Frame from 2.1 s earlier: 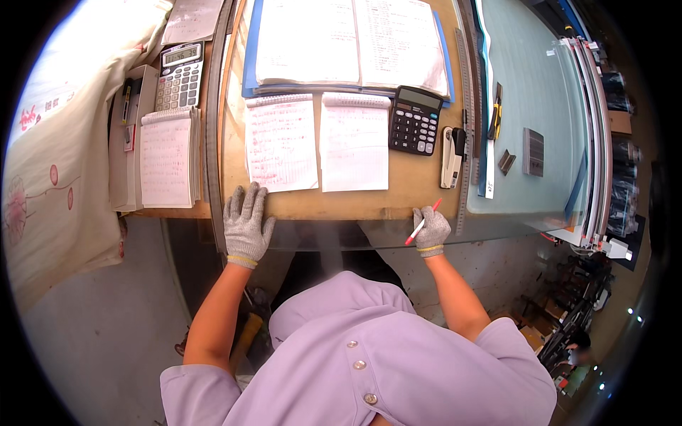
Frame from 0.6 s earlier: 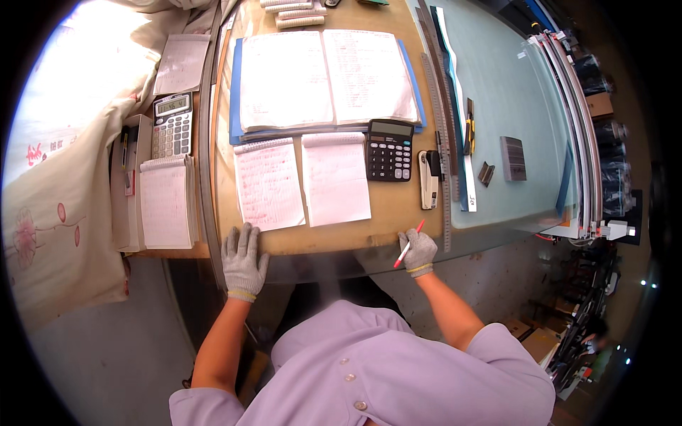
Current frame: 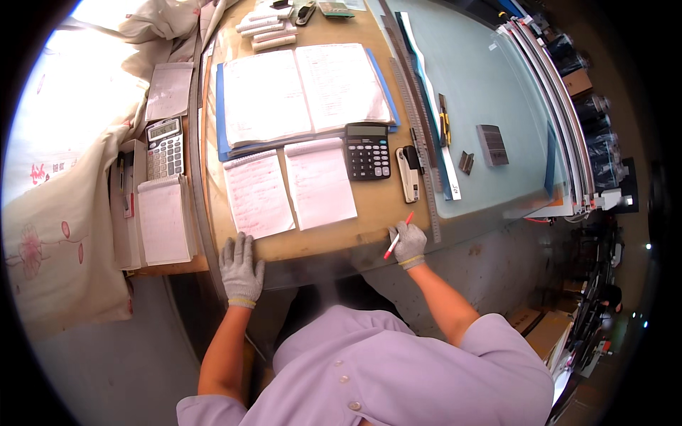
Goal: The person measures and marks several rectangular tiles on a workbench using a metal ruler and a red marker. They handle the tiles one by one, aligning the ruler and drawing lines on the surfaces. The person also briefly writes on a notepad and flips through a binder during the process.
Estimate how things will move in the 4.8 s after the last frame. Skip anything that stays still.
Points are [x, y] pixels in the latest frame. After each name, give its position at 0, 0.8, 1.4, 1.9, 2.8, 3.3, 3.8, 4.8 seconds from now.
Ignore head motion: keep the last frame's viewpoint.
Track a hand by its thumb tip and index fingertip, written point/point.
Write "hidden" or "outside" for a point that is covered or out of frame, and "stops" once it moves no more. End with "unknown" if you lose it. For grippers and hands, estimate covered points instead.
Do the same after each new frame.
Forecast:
red and white marker pen: [399, 235] [431, 228] [448, 255] [528, 210] [540, 192] [537, 164] [531, 182] [526, 176]
steel ruler: [423, 144] [421, 177] [443, 180] [523, 152] [538, 159] [516, 136] [519, 176] [511, 175]
gray striped square sheet with writing: [492, 145] [492, 145] [492, 145] [492, 145] [483, 137] [485, 126] [507, 182] [502, 186]
left hand: [260, 261]/[248, 237] [278, 253]/[266, 229] [436, 220]/[434, 224] [485, 197]/[477, 201] [478, 159]/[482, 143] [484, 153]/[483, 143] [505, 195]/[499, 176] [499, 199]/[494, 180]
right hand: [390, 229]/[398, 230] [424, 225]/[433, 224] [444, 248]/[445, 253] [516, 202]/[533, 194] [540, 186]/[540, 187] [532, 164]/[533, 155] [526, 185]/[525, 174] [521, 181]/[520, 170]

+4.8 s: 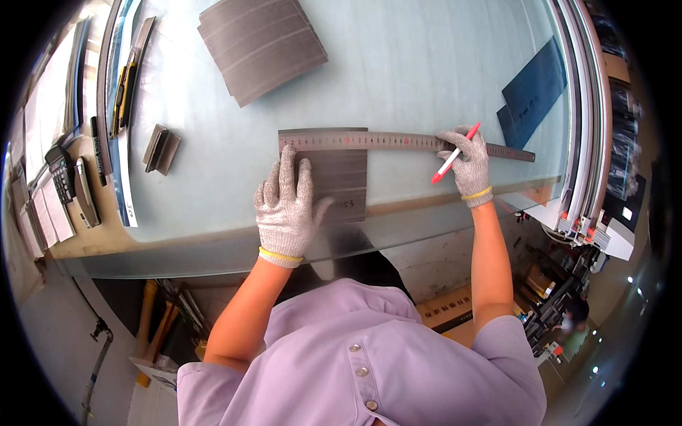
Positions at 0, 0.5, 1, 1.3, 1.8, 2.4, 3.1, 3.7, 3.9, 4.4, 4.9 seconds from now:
red and white marker pen: [455, 153] [450, 160] [449, 159] [454, 160] [367, 156] [363, 157] [394, 144] [434, 249] [471, 226] [473, 195] [473, 190]
steel ruler: [410, 142] [411, 142] [409, 141] [409, 141] [409, 141] [408, 141] [416, 142] [395, 197] [404, 156] [416, 171] [417, 171]
gray striped square sheet with writing: [324, 176] [326, 175] [324, 174] [324, 175] [322, 177] [321, 175] [326, 176] [333, 141] [332, 134] stops
left hand: [324, 200]/[303, 161] [323, 198]/[294, 152] [322, 196]/[294, 152] [325, 196]/[298, 153] [325, 197]/[296, 154] [326, 198]/[297, 155] [325, 195]/[299, 152] [326, 155]/[306, 111] [317, 191]/[319, 152] [325, 219]/[317, 183] [325, 221]/[318, 182]
right hand: [439, 158]/[442, 136] [433, 153]/[442, 141] [435, 152]/[445, 138] [440, 149]/[454, 138] [333, 137]/[338, 127] [329, 141]/[337, 136] [359, 123]/[366, 118] [431, 243]/[437, 224] [457, 221]/[468, 200] [462, 192]/[466, 175] [461, 186]/[467, 167]

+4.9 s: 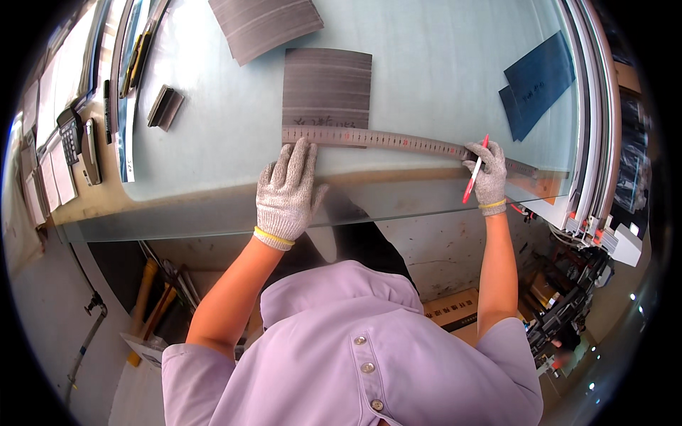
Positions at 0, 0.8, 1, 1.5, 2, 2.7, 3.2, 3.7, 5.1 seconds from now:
red and white marker pen: [475, 170] [384, 182] [368, 176] [361, 173] [360, 172] [460, 181] [479, 205] [466, 173] [462, 164]
steel ruler: [416, 144] [412, 143] [411, 143] [411, 143] [410, 143] [412, 143] [418, 100] [421, 60] [410, 141]
gray striped square sheet with writing: [327, 97] [327, 97] [327, 97] [327, 97] [327, 97] [328, 95] [241, 162] [176, 93] [181, 96]
gray striped square sheet: [265, 19] [265, 19] [265, 19] [265, 19] [265, 19] [265, 19] [265, 19] [265, 19] [318, 152]
left hand: [319, 189]/[313, 146] [316, 186]/[308, 146] [317, 186]/[309, 146] [318, 187]/[309, 147] [318, 188]/[308, 147] [316, 184]/[313, 144] [264, 208]/[239, 173] [191, 110]/[172, 91] [313, 182]/[300, 137]
right hand: [464, 167]/[469, 147] [362, 163]/[369, 156] [342, 157]/[349, 154] [334, 158]/[338, 154] [332, 158]/[338, 155] [440, 168]/[460, 152] [479, 187]/[483, 176] [452, 160]/[465, 143] [453, 156]/[457, 141]

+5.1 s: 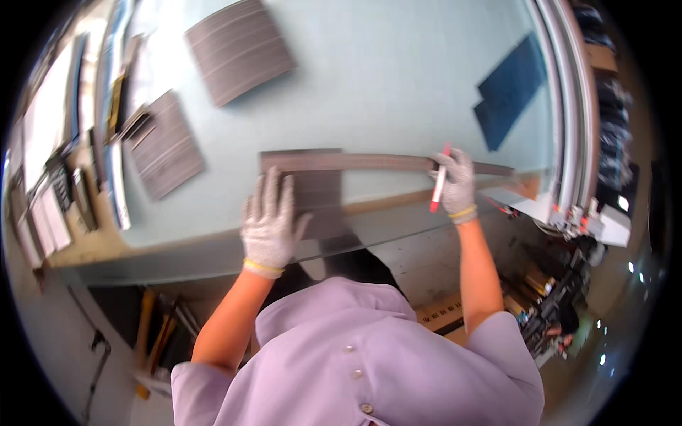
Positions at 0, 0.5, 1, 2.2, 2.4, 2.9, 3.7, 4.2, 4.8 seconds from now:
red and white marker pen: [440, 180] [500, 158] [473, 156] [498, 145] [504, 155] [445, 188] [509, 214] [532, 187] [540, 133]
steel ruler: [389, 162] [503, 88] [433, 85] [378, 138] stops
long dark blue sheets: [509, 91] [509, 91] [509, 91] [509, 91] [513, 69] [522, 102] [523, 151] [545, 167] [506, 151]
left hand: [301, 216]/[284, 176] [298, 215]/[282, 177] [296, 213]/[282, 176] [418, 84]/[424, 48] [444, 64]/[445, 34] [477, 142]/[487, 120] [501, 194]/[491, 187] [479, 176]/[478, 167] [427, 191]/[429, 181]
right hand: [432, 174]/[433, 158] [500, 146]/[508, 142] [468, 150]/[474, 136] [491, 134]/[498, 128] [499, 149]/[510, 146] [443, 178]/[454, 174] [506, 206]/[498, 196] [527, 180]/[539, 176] [532, 132]/[542, 114]

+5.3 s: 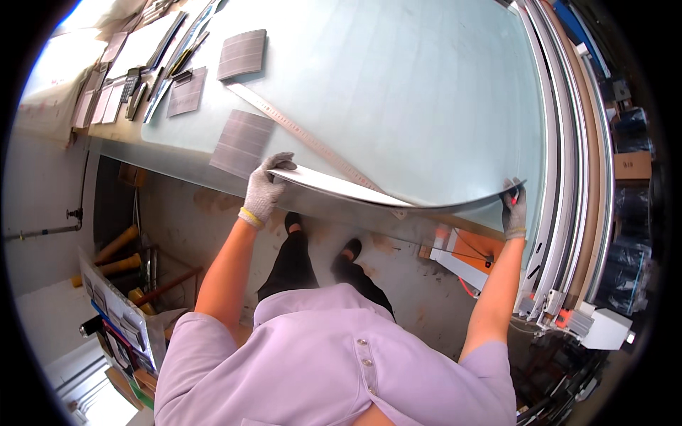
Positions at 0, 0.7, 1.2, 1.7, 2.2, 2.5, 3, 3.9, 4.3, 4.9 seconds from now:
red and white marker pen: [516, 195] [535, 237] [449, 210] [240, 209] [93, 269] [110, 269] [127, 252] [166, 242] [281, 176] [286, 134]
long dark blue sheets: [396, 201] [405, 196] [395, 200] [202, 258] [96, 334] [85, 336] [99, 320] [101, 302] stops
left hand: [287, 183]/[290, 155] [306, 176]/[315, 165] [318, 196]/[328, 182] [174, 301]/[160, 277] [145, 371]/[141, 364] [130, 362]/[129, 360] [136, 340]/[136, 341] [147, 274]/[154, 286] [199, 184]/[200, 181] [225, 160]/[227, 140]
right hand: [505, 192]/[513, 179] [516, 223]/[534, 220] [445, 205]/[445, 196] [233, 207]/[222, 200] [101, 272]/[87, 272] [116, 274]/[106, 271] [132, 260]/[125, 254] [160, 244]/[166, 240] [268, 170]/[277, 163] [281, 138]/[286, 126]

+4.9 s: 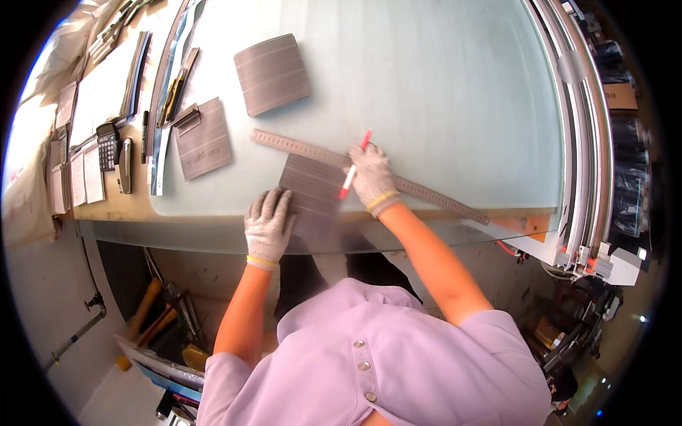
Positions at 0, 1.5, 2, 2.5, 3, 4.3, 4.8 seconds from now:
red and white marker pen: [355, 165] [425, 167] [424, 166] [424, 169] [349, 159] [372, 150] [413, 199]
steel ruler: [373, 174] [388, 154] [378, 150] [377, 149] [383, 149] [396, 149] [381, 175]
gray striped square sheet: [310, 195] [317, 178] [319, 176] [320, 177] [315, 177] stops
left hand: [291, 215]/[288, 192] [313, 190]/[304, 163] [314, 192]/[301, 158] [315, 192]/[300, 156] [313, 192]/[298, 157] [312, 191]/[298, 155] [311, 182]/[297, 148]
right hand: [348, 171]/[353, 157] [418, 170]/[414, 153] [415, 168]/[413, 153] [413, 163]/[421, 149] [325, 146]/[328, 139] [356, 134]/[355, 124] [396, 195]/[404, 180]

